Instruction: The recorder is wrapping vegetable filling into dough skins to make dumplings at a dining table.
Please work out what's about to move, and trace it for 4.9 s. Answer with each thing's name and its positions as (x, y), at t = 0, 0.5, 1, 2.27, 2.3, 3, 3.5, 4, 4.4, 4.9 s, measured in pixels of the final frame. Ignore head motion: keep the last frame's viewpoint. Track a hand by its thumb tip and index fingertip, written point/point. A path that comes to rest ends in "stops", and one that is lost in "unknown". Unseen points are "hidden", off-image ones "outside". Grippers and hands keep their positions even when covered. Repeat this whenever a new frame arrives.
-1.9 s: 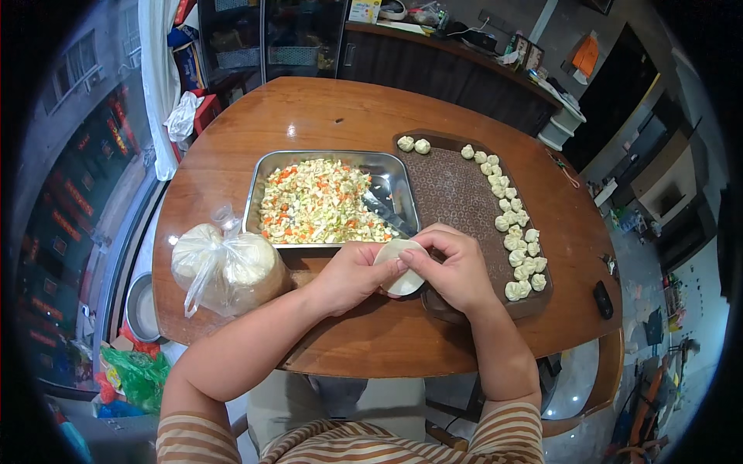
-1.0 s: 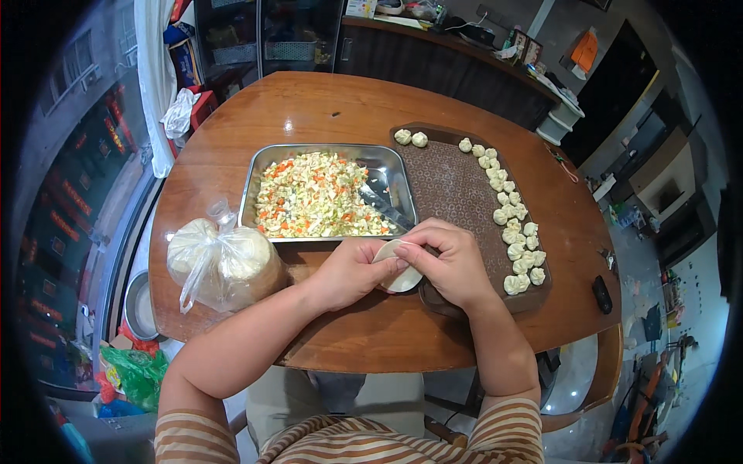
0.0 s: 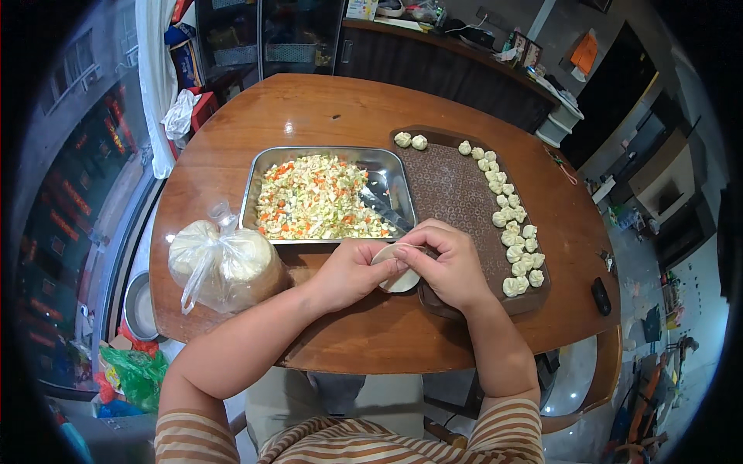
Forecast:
left hand: (404, 263)/(412, 268) (406, 258)/(413, 264) (406, 256)/(409, 268) (404, 258)/(412, 266) (405, 258)/(412, 266) (400, 248)/(412, 254) stops

